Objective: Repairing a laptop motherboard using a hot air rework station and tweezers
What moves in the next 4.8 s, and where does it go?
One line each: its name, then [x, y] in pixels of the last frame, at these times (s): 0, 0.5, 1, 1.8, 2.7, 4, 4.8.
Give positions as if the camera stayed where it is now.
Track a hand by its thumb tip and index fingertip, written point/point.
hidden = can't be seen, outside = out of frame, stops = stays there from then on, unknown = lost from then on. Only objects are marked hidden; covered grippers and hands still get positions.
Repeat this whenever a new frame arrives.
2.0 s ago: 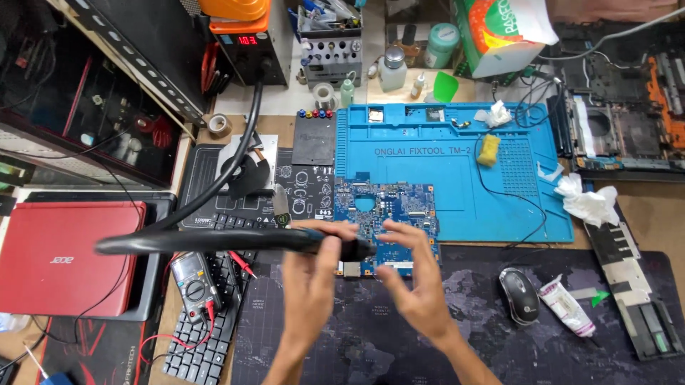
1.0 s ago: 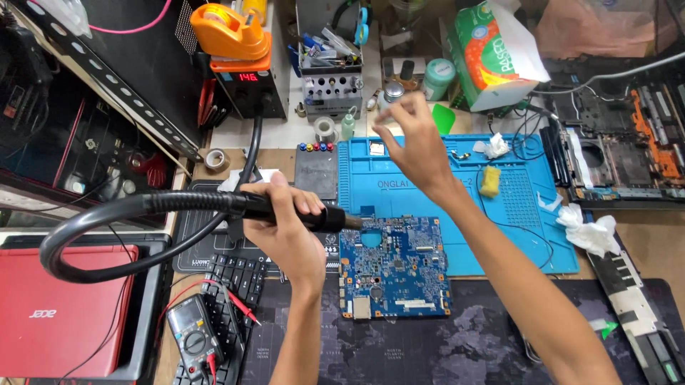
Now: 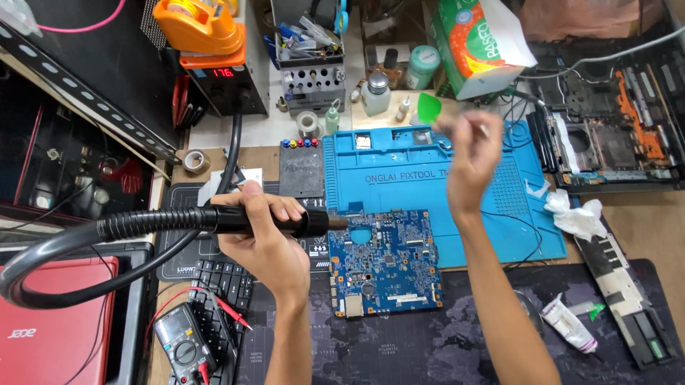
black hot air gun with hose: [259, 220] [265, 227] [271, 232] [332, 204] [325, 201] stops
metal tweezers: [471, 125] [446, 262] [443, 256] [442, 207] [423, 217] stops
left hand: [248, 185]/[258, 205] [242, 188]/[256, 209] [252, 193]/[265, 214] [343, 184]/[337, 187] [334, 180]/[328, 183] stops
right hand: [459, 120]/[456, 119] [428, 262]/[440, 259] [435, 264]/[432, 251] [428, 212]/[420, 206] [403, 218]/[408, 216] stops

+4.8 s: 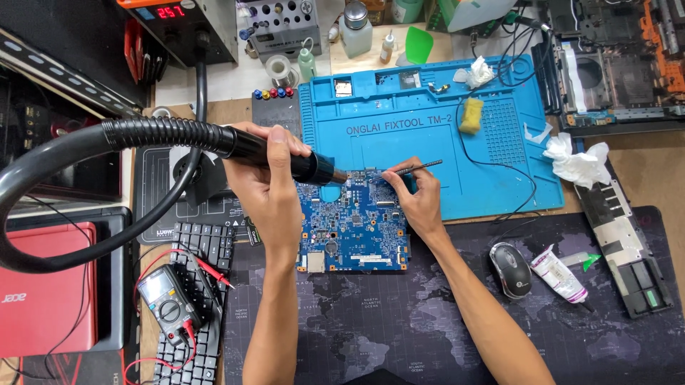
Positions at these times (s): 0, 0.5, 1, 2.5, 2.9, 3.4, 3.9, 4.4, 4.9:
black hot air gun with hose: [273, 155] [272, 154] [275, 154] [283, 155] [292, 159] [321, 151] [355, 167] [346, 173] [320, 168]
metal tweezers: [408, 169] [411, 169] [408, 171] [409, 171] [415, 167] [432, 159] [436, 156] [437, 156] [428, 159]
left hand: [280, 128]/[274, 134] [278, 127]/[272, 133] [281, 128]/[275, 132] [290, 130]/[283, 134] [294, 134]/[291, 138] [338, 139]/[332, 136] [351, 153]/[351, 150] [355, 163]/[351, 163] [336, 160]/[331, 158]
right hand: [383, 172]/[385, 175] [384, 172]/[384, 172] [383, 171]/[384, 173] [385, 170]/[385, 172] [388, 168]/[390, 167] [422, 155]/[416, 151] [442, 154]/[426, 146] [438, 155]/[426, 146] [419, 158]/[413, 151]

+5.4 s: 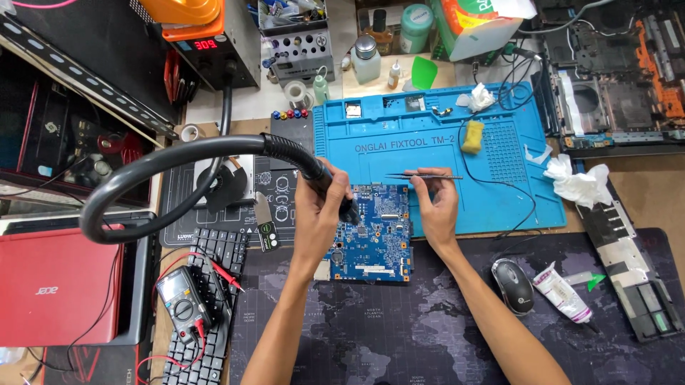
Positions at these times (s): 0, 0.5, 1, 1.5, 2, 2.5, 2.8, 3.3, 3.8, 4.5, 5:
black hot air gun with hose: [327, 186] [350, 165] [350, 152] [351, 156] [335, 161] [334, 159] stops
metal tweezers: [425, 176] [421, 180] [421, 180] [423, 180] [423, 176] [418, 178] [413, 201] [404, 207] stops
left hand: [343, 175]/[340, 174] [373, 164]/[372, 169] [373, 154]/[370, 150] [375, 158]/[372, 150] [356, 155]/[352, 155] [356, 155]/[352, 156] [358, 153]/[354, 154] stops
right hand: [414, 176]/[416, 172] [411, 180]/[415, 176] [412, 180]/[414, 176] [413, 182]/[411, 180] [422, 183]/[427, 164] [404, 186]/[398, 179] [389, 198]/[391, 194] [387, 202]/[390, 201] [387, 204]/[389, 204] [383, 204]/[381, 201] [384, 205]/[381, 202]

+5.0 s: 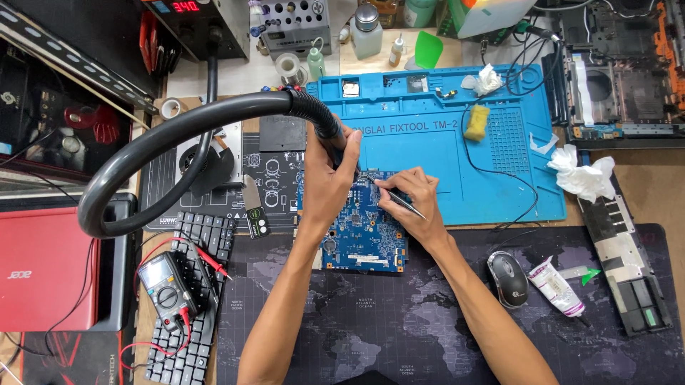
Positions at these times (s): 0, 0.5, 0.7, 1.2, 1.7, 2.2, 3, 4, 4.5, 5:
black hot air gun with hose: [333, 139] [330, 142] [331, 141] [337, 138] [330, 140] [333, 139] [335, 143] [334, 140] [346, 142] [345, 137]
metal tweezers: [397, 199] [401, 195] [400, 195] [399, 197] [400, 199] [397, 201] [397, 196] [410, 193] [433, 174] [422, 164]
left hand: [355, 134]/[353, 133] [353, 136]/[350, 137] [354, 135]/[351, 132] [359, 135]/[357, 134] [353, 137]/[348, 139] [357, 135]/[351, 139] [360, 136]/[354, 137] [358, 133]/[354, 136] [368, 137]/[366, 140] [369, 133]/[366, 136]
right hand: [380, 192]/[377, 189] [381, 187]/[378, 184] [380, 188]/[378, 187] [379, 189]/[379, 189] [382, 192]/[380, 191] [380, 194]/[380, 195] [378, 189]/[378, 188] [390, 181]/[385, 176] [418, 171]/[409, 176] [421, 168]/[420, 158]

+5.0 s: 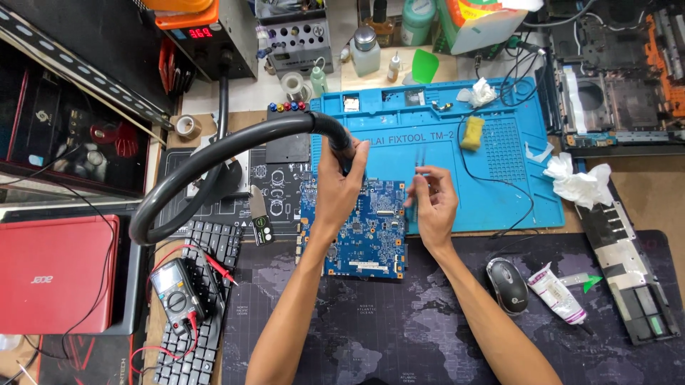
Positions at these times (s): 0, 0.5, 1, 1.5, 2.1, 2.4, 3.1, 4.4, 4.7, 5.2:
left hand: [364, 145]/[361, 147] [363, 144]/[360, 148] [361, 145]/[359, 141] [364, 148]/[356, 123] [369, 144]/[366, 126] [370, 147]/[364, 123] [368, 147]/[366, 141] [373, 148]/[363, 120] [367, 145]/[364, 137] [365, 145]/[361, 145]

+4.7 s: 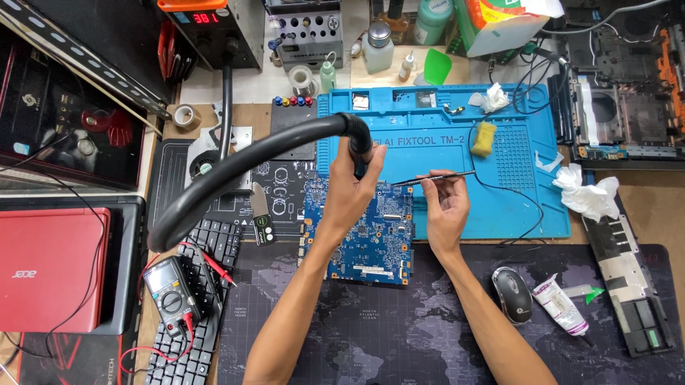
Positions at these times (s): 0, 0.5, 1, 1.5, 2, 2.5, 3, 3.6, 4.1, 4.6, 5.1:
metal tweezers: [432, 178] [434, 178] [420, 183] [412, 186] stops
left hand: [384, 148]/[381, 140] [382, 148]/[377, 148] [381, 149]/[376, 152] [381, 148]/[376, 145] [382, 149]/[377, 150] [384, 149]/[379, 150] [386, 151]/[381, 153] [386, 156]/[379, 157] [388, 159]/[384, 159] [391, 160]/[389, 152] [392, 158]/[391, 153]
right hand: [424, 178]/[430, 173] [425, 179]/[430, 173] [412, 184]/[416, 180] [403, 188]/[407, 185] stops

